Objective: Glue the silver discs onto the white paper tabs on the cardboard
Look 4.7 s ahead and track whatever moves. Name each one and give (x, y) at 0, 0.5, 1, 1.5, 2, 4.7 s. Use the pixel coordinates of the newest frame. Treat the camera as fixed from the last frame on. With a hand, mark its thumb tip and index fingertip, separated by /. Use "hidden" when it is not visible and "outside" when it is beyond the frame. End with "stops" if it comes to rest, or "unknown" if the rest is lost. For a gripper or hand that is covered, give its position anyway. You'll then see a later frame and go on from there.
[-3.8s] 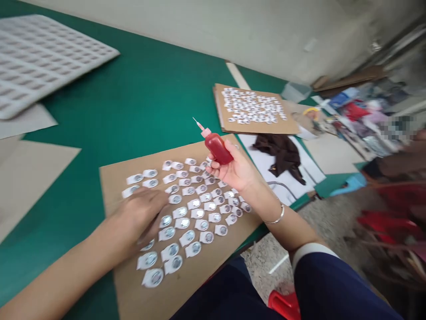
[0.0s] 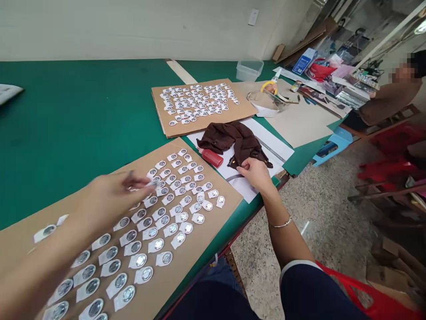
red glue squeeze bottle: (212, 157) (212, 157) (212, 157) (212, 157) (212, 157) (202, 156)
metal tweezers: (133, 184) (231, 158) (229, 159) (228, 159) (227, 159) hidden
left hand: (149, 188)/(147, 189) (238, 170)/(237, 169) (234, 167)/(231, 165) unknown
right hand: (240, 167)/(242, 168) (240, 168)/(240, 170) (237, 173)/(237, 172) (236, 173)/(237, 174) (246, 163)/(243, 162) (195, 153)/(197, 155)

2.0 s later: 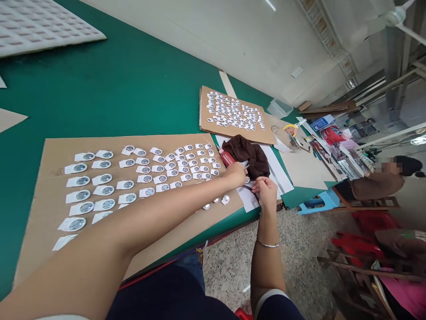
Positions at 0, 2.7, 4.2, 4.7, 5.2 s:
red glue squeeze bottle: (227, 158) (227, 156) (174, 129) (154, 144) (145, 147)
metal tweezers: (246, 167) hidden (64, 210) (71, 221) (78, 223)
right hand: (257, 178)/(254, 177) (226, 151)/(225, 153) (173, 105)/(165, 128) (136, 126)/(139, 139) (119, 137)/(129, 146)

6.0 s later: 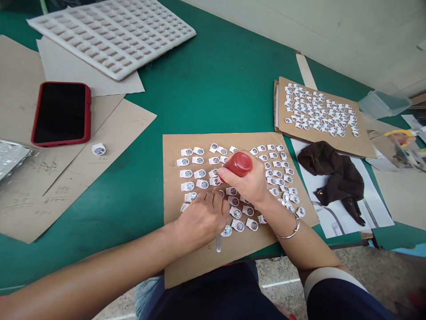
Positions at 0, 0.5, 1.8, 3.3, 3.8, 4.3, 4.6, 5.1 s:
red glue squeeze bottle: (237, 166) (234, 167) (236, 165) (239, 163) (239, 171) (258, 186) (253, 185) (251, 184)
metal tweezers: (219, 228) (219, 228) (219, 227) (220, 227) (210, 208) (203, 200) stops
left hand: (217, 205)/(220, 204) (217, 204)/(219, 207) (218, 205)/(220, 205) (218, 202)/(220, 206) (214, 197)/(218, 199) (217, 192)/(214, 199) stops
right hand: (218, 173)/(228, 167) (216, 173)/(227, 169) (218, 170)/(229, 168) (221, 169)/(231, 163) (222, 179)/(231, 167) (241, 186)/(251, 176) (237, 186)/(246, 176) (236, 185)/(245, 175)

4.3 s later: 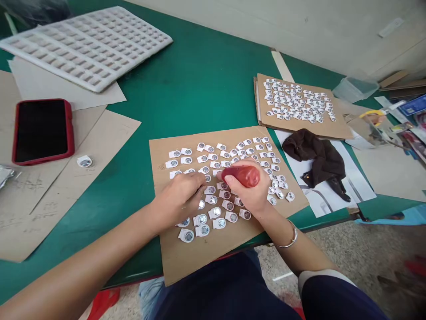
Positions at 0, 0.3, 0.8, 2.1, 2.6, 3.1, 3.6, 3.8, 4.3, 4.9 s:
red glue squeeze bottle: (242, 176) (238, 176) (236, 176) (236, 177) (237, 176) (238, 170) (238, 168) (238, 168) (236, 170) (294, 150)
metal tweezers: (192, 196) (192, 197) (192, 198) (192, 197) (186, 186) (186, 184) (186, 183) (186, 184) (186, 183) (171, 183)
left hand: (205, 187)/(204, 194) (206, 188)/(207, 194) (206, 189)/(208, 193) (205, 188)/(206, 195) (203, 183)/(203, 186) (202, 182)/(202, 184) (203, 182)/(203, 183) (201, 182)/(203, 182) (201, 182)/(202, 183) (203, 181)/(200, 181)
right hand: (226, 178)/(234, 167) (223, 179)/(231, 168) (222, 178)/(229, 168) (223, 180)/(229, 170) (224, 178)/(230, 170) (228, 170)/(232, 166) (230, 166)/(231, 166) (229, 166)/(231, 166) (227, 167)/(229, 166) (307, 136)/(287, 141)

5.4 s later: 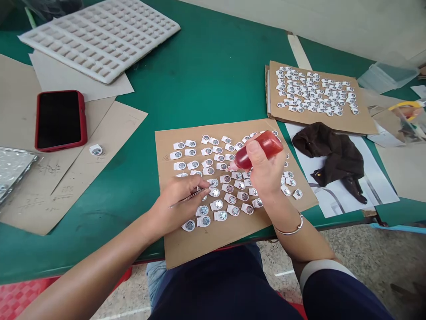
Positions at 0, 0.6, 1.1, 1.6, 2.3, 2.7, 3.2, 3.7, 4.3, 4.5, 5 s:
red glue squeeze bottle: (256, 151) (247, 156) (228, 164) (225, 165) (226, 164) (226, 164) (227, 163) (227, 162) (229, 159) stops
metal tweezers: (191, 196) (196, 206) (212, 230) (212, 230) (212, 231) (212, 231) (212, 231) (212, 230) (211, 230) stops
left hand: (208, 190)/(209, 189) (208, 197)/(214, 196) (211, 206)/(215, 208) stops
right hand: (247, 143)/(249, 146) (233, 152)/(238, 154) (211, 171)/(220, 162) (207, 172)/(217, 165) (209, 171)/(218, 164) (209, 171)/(217, 164) (209, 169)/(218, 162) (209, 169)/(218, 162) (210, 165)/(220, 160) (210, 164)/(221, 159) (212, 167)/(224, 159)

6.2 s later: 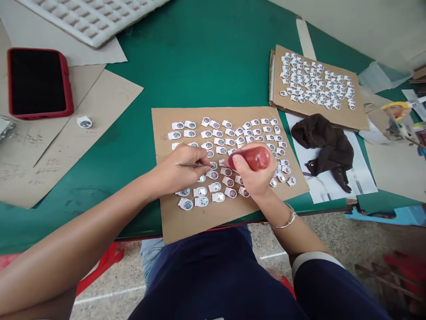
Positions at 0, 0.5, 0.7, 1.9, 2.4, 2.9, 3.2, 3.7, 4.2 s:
red glue squeeze bottle: (250, 159) (245, 157) (245, 156) (247, 155) (244, 155) (243, 156) (241, 156) (272, 136) (257, 142)
metal tweezers: (192, 165) (191, 165) (191, 165) (191, 165) (190, 164) (190, 163) (191, 164) (187, 190) (192, 190)
left hand: (208, 167)/(208, 172) (210, 168)/(208, 171) (210, 168)/(208, 171) (209, 168)/(208, 172) (208, 167)/(208, 171) (208, 167)/(208, 171) (208, 168)/(207, 171) (211, 182)/(210, 181) (209, 185)/(211, 184)
right hand: (232, 157)/(242, 152) (229, 155)/(238, 151) (229, 155)/(238, 150) (233, 153)/(238, 152) (231, 154)/(236, 153) (228, 154)/(235, 153) (227, 155)/(233, 153) (277, 121)/(258, 124) (253, 132)/(250, 131)

